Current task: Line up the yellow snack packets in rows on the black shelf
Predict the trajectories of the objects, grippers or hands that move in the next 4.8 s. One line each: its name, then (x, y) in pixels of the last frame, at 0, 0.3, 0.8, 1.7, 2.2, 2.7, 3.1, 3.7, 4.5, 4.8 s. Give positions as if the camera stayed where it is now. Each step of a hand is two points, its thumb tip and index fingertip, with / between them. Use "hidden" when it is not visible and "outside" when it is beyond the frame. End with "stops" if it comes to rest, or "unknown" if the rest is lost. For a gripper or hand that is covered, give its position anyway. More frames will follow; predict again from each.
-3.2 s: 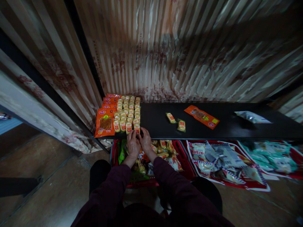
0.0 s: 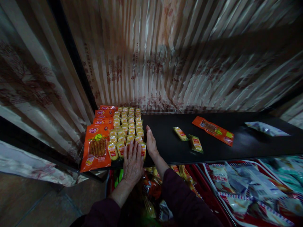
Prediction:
left hand: (141, 157)/(141, 144) (142, 156)/(141, 143) (141, 155)/(140, 142) (126, 165)/(123, 151) (123, 158)/(117, 145) (130, 162)/(127, 148) (131, 160)/(129, 147) (130, 159)/(132, 147) (138, 156)/(135, 142) (139, 154)/(136, 141)
right hand: (150, 130)/(147, 127) (147, 126)/(143, 123) (151, 128)/(147, 125) (140, 159)/(146, 145) (136, 153)/(143, 140) (137, 153)/(145, 140) (136, 153)/(143, 140) (136, 149)/(143, 136) (141, 146)/(146, 136) (143, 144)/(147, 135)

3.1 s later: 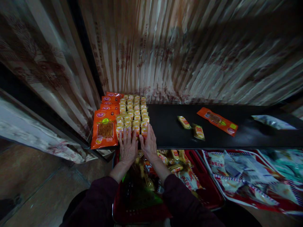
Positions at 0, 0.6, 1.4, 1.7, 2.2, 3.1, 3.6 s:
left hand: (137, 142)/(135, 131) (136, 141)/(138, 131) (144, 139)/(141, 126) (145, 138)/(142, 126) (144, 136)/(141, 125) stops
right hand: (142, 136)/(149, 125) (142, 133)/(149, 122) (147, 130)/(152, 122) (149, 129)/(153, 121) (150, 128)/(149, 120) stops

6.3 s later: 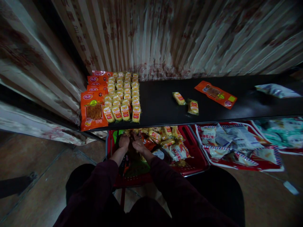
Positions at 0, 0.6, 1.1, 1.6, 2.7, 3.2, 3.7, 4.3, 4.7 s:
yellow snack packet with red label: hidden (135, 137) (140, 142) (144, 147) (142, 151) (143, 150) (142, 149) (143, 149) (145, 147)
left hand: (128, 137)/(130, 136) (131, 138)/(133, 136) (136, 143)/(139, 140) (141, 148)/(140, 141) (139, 154)/(138, 146) (141, 154)/(140, 151) (141, 154)/(138, 152) (142, 154)/(138, 153) (145, 152)/(144, 152)
right hand: (132, 140)/(129, 134) (135, 140)/(135, 133) (142, 143)/(140, 139) (147, 146)/(146, 147) (143, 149)/(144, 150) (147, 144)/(147, 148) (146, 151)/(145, 151) (147, 157)/(146, 150) (147, 157)/(147, 147)

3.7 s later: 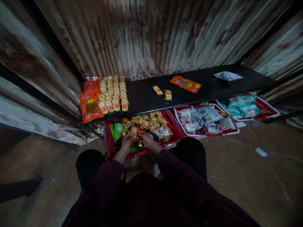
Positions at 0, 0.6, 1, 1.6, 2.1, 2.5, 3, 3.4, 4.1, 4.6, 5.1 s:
yellow snack packet with red label: (134, 132) (134, 132) (135, 130) (134, 131) (133, 133) (133, 132) (133, 132) (134, 130) (135, 128) stops
left hand: (133, 137)/(131, 136) (134, 135)/(131, 136) (135, 133)/(135, 134) (133, 133)/(135, 134) (133, 134)/(135, 133) (133, 134)/(134, 133) (134, 133)/(134, 133) (134, 133)/(134, 134) (136, 135)/(135, 132) (135, 136)/(133, 132) (135, 132)/(133, 129)

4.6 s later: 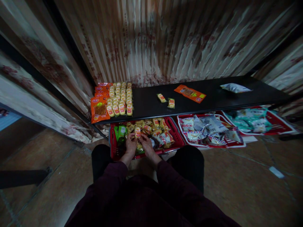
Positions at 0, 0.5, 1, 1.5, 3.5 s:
yellow snack packet with red label: (138, 132) (138, 129) (140, 118) (141, 107) (137, 85)
left hand: (137, 139)/(135, 135) (137, 136)/(135, 132) (139, 127)/(138, 123) (139, 116)/(140, 112) unknown
right hand: (139, 137)/(139, 135) (140, 134)/(139, 132) (142, 124)/(142, 121) (143, 113)/(143, 111) (140, 91)/(138, 90)

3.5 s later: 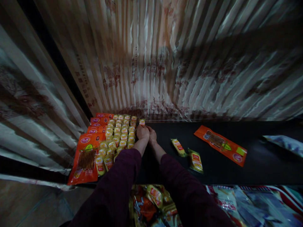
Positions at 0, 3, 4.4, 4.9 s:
right hand: (145, 130)/(143, 127) (150, 131)/(148, 127) (173, 167)/(172, 154) (173, 156)/(174, 147)

